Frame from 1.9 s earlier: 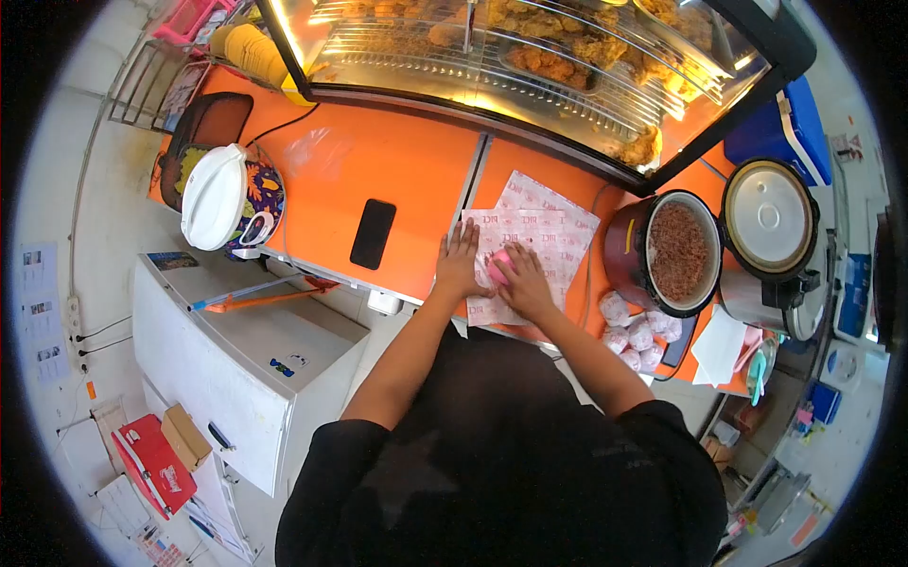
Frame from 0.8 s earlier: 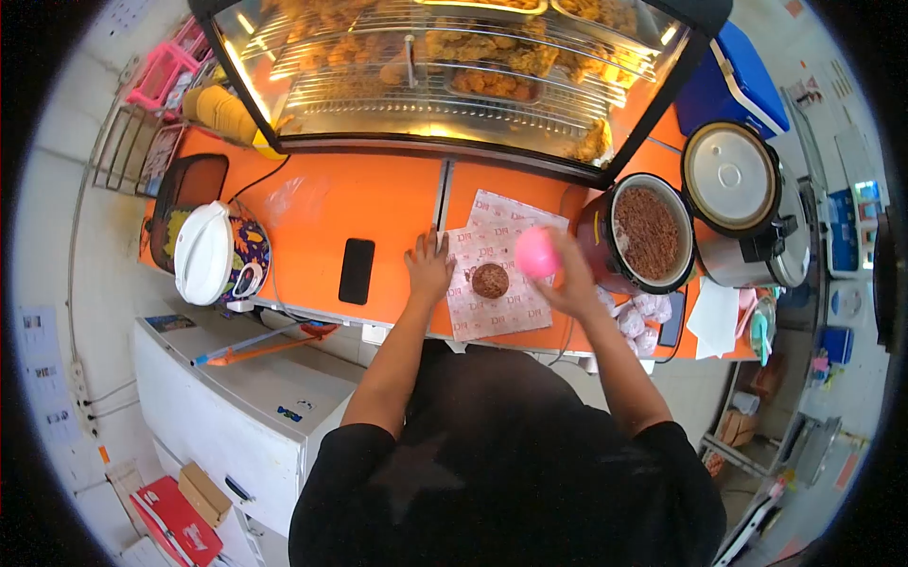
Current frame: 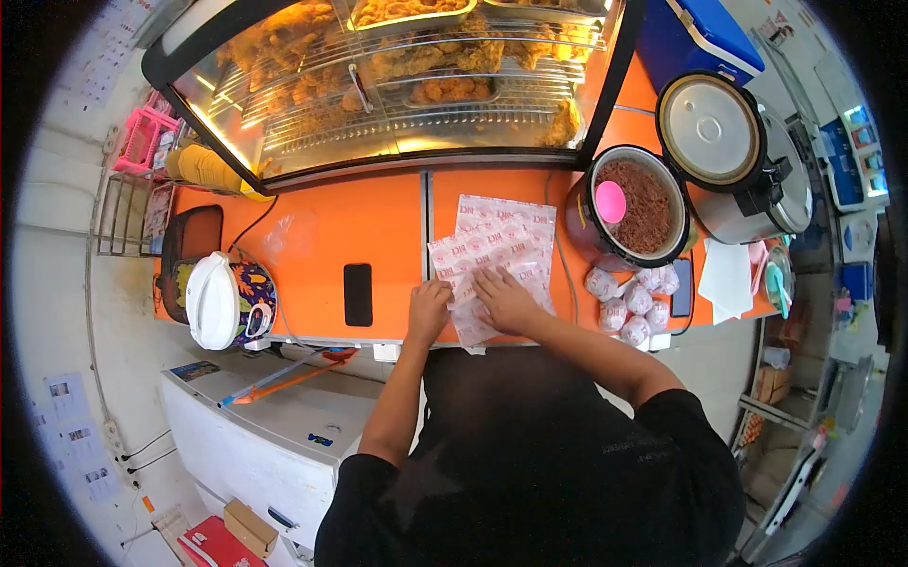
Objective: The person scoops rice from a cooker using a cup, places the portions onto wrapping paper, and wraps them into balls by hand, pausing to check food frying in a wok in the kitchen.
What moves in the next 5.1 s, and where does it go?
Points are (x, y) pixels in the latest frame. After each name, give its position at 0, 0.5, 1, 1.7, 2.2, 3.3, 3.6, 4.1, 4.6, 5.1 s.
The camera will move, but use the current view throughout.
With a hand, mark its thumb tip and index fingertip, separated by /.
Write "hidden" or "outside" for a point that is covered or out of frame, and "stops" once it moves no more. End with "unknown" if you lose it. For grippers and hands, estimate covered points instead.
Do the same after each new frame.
pink-printed wrapping paper: (490, 295) (486, 301) (488, 314) (486, 280) (485, 281) (486, 287) (490, 302) (514, 307) (553, 376) (638, 337)
left hand: (445, 303)/(452, 294) (445, 284)/(441, 280) (471, 319)/(471, 326) (472, 290)/(469, 282) (464, 286)/(462, 274) (467, 292)/(466, 275) (478, 296)/(488, 287) (511, 317)/(515, 299) (548, 403)/(558, 369) (620, 388)/(627, 341)
right hand: (479, 315)/(476, 281) (499, 325)/(487, 292) (494, 331)/(495, 298) (510, 275)/(509, 271) (512, 271)/(510, 262) (512, 286)/(506, 273) (508, 306)/(501, 292) (530, 292)/(532, 280) (555, 414)/(549, 360) (633, 370)/(648, 330)

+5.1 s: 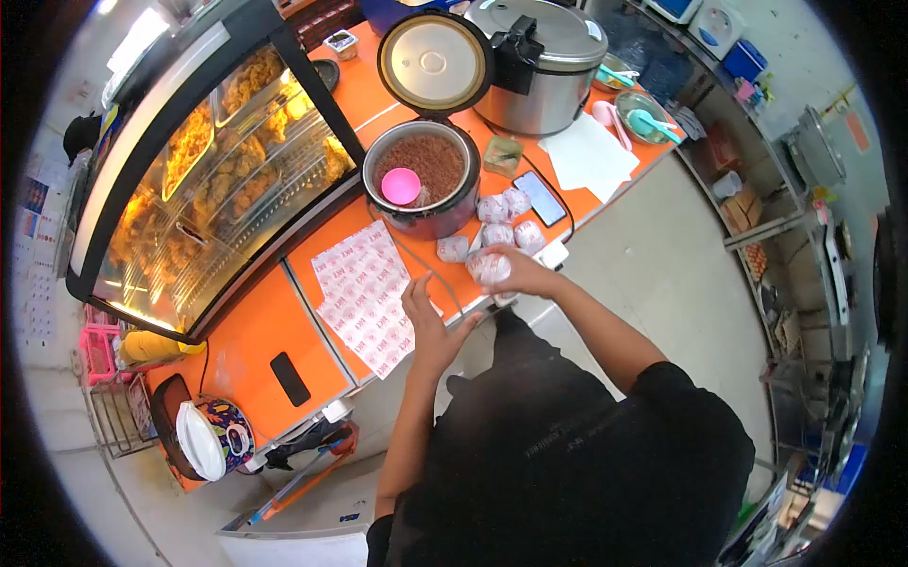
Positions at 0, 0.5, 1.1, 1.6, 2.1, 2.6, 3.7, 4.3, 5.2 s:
pink plastic cup: (400, 186) (400, 186) (408, 200) (415, 169) (423, 187) (409, 186) (405, 172) (414, 200) (412, 184)
pink-printed wrapping paper: (490, 266) (499, 245) (494, 238) stops
left hand: (475, 319)/(430, 276) (456, 261)/(423, 256) (434, 243)/(411, 239) (448, 222)/(398, 226) (454, 205)/(388, 223) (456, 207)/(390, 223) (448, 222)/(389, 230) (451, 220)/(407, 216) (442, 233)/(394, 229)
right hand: (485, 296)/(486, 254) (489, 232)/(489, 217) (417, 189)/(417, 181) (431, 168)/(414, 155) (436, 180)/(428, 174) (423, 183)/(423, 174) (419, 174)/(409, 163) (414, 195)/(421, 192) (427, 180)/(412, 167)

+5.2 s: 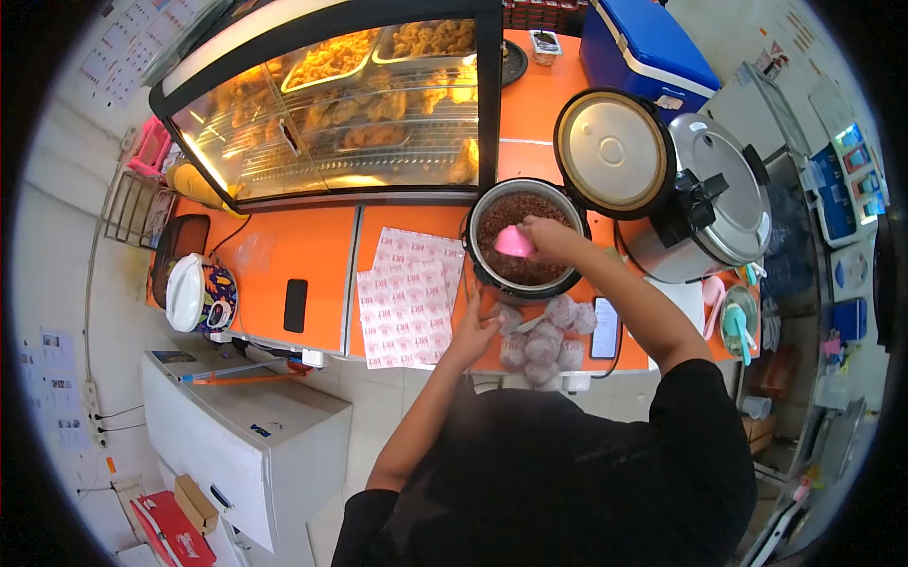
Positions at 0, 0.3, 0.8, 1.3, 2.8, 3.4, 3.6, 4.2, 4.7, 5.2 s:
pink plastic cup: (514, 241) (510, 261) (521, 252) (461, 290) (547, 253) (502, 235) stops
pink-printed wrapping paper: (404, 313) (404, 313) (404, 313) (404, 313) (409, 314) (403, 309) (405, 310) (398, 316) (407, 322) (390, 331)
portion of red rice: hidden hidden (504, 255) (418, 286) (386, 302) (386, 302) (386, 302) hidden hidden hidden
left hand: (503, 318)/(468, 279) (507, 315)/(470, 274) (486, 323)/(472, 281) (374, 332)/(359, 294) (369, 290)/(374, 278) (382, 287)/(377, 265) (371, 290)/(372, 270) (359, 299)/(361, 296) (373, 306)/(372, 307) (374, 336)/(377, 340)
right hand: (527, 256)/(524, 234) (517, 274)/(527, 264) (518, 246)/(520, 250) (433, 279)/(417, 272) (495, 264)/(518, 233) (415, 358)/(416, 334) (430, 350)/(430, 330) (385, 337)/(385, 308) (391, 336)/(393, 307) (386, 345)/(384, 316)

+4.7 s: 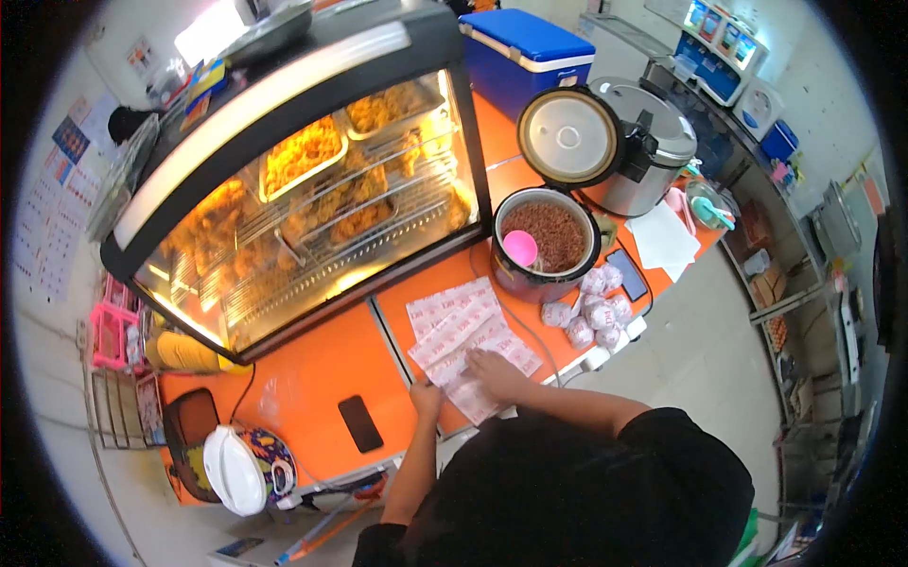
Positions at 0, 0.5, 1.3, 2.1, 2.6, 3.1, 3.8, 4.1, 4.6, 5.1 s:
pink-printed wrapping paper: (480, 371) (474, 385) (462, 354) (473, 363) (466, 361) (467, 364) (531, 391) (646, 402) (782, 446) (810, 457)
left hand: (439, 378)/(437, 381) (464, 398)/(466, 402) (447, 364)/(438, 354) (459, 384)/(454, 376) (448, 376)/(438, 365) (451, 373)/(448, 357) (551, 395)/(546, 372) (671, 421)/(672, 390) (776, 459)/(794, 441) (811, 455)/(824, 456)
right hand: (482, 386)/(469, 359) (487, 394)/(469, 370) (479, 336)/(479, 329) (498, 359)/(489, 349) (492, 355)/(489, 346) (475, 347)/(467, 341) (537, 382)/(538, 374) (654, 393)/(653, 385) (792, 467)/(800, 441) (818, 457)/(820, 450)

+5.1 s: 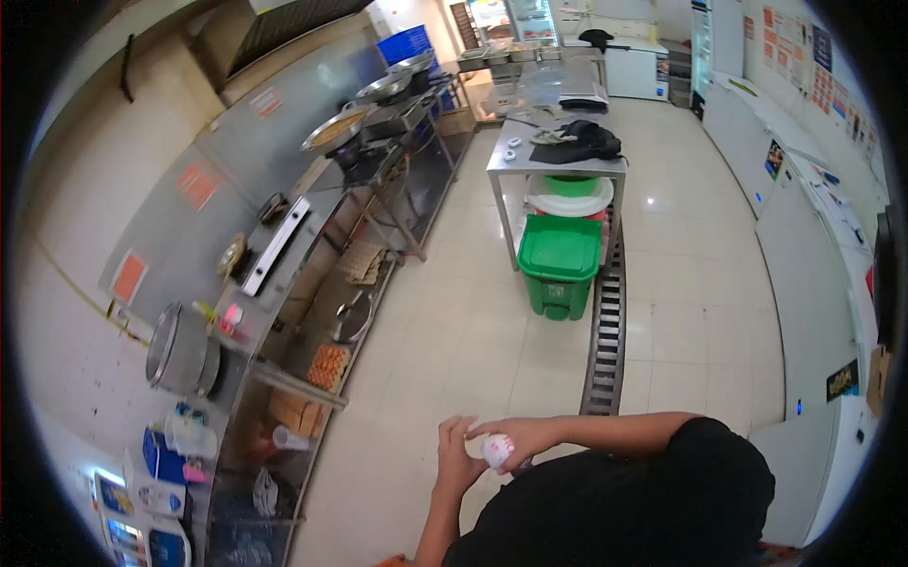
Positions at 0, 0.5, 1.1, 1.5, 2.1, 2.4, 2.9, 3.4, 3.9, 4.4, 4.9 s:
pink-printed wrapping paper: (497, 449) (455, 245) (387, 202) (393, 151) (398, 143) (397, 140) (402, 146) (400, 143) stops
long-handled mesh skimmer: hidden hidden (379, 111) (379, 111) (376, 106) (371, 97) (345, 90) (348, 122) (334, 131) (331, 124) (336, 115)
left hand: (492, 451)/(475, 420) (460, 243)/(457, 245) (386, 196)/(387, 200) (393, 144)/(396, 149) (395, 140)/(400, 142) (392, 138)/(397, 138) (394, 144)/(399, 145) (392, 144)/(396, 142) (393, 147)/(397, 143) (390, 144)/(392, 139) (389, 144)/(392, 137)
right hand: (502, 472)/(472, 441) (454, 237)/(460, 238) (410, 164)/(413, 170) (415, 104)/(418, 105) (414, 105)/(411, 104) (406, 91)/(406, 91) (372, 78)/(367, 79) (362, 96)/(363, 98) (352, 112)/(353, 112) (357, 102)/(357, 103) (361, 97)/(358, 99)

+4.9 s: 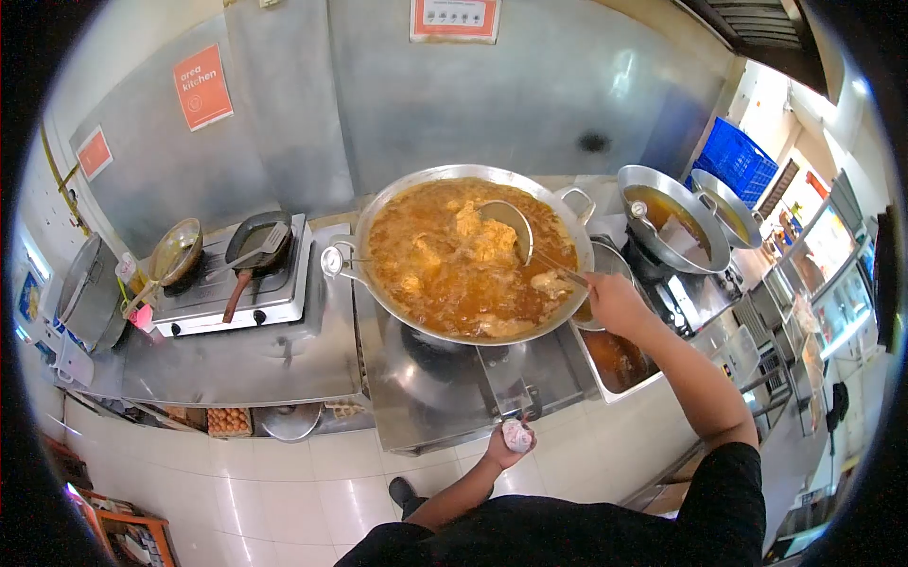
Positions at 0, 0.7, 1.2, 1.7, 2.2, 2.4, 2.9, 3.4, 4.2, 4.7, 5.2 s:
pink-printed wrapping paper: (516, 435) (489, 471) (393, 506) outside hidden hidden hidden hidden hidden hidden hidden
long-handled mesh skimmer: (498, 234) (594, 208) hidden hidden hidden hidden hidden hidden hidden hidden hidden
left hand: (505, 419)/(526, 416) (474, 443)/(505, 456) (363, 491)/(391, 500) (206, 563)/outside unknown
right hand: (593, 288)/(584, 276) (668, 357)/(671, 329) (567, 418)/(570, 397) (251, 557)/(248, 538) unknown

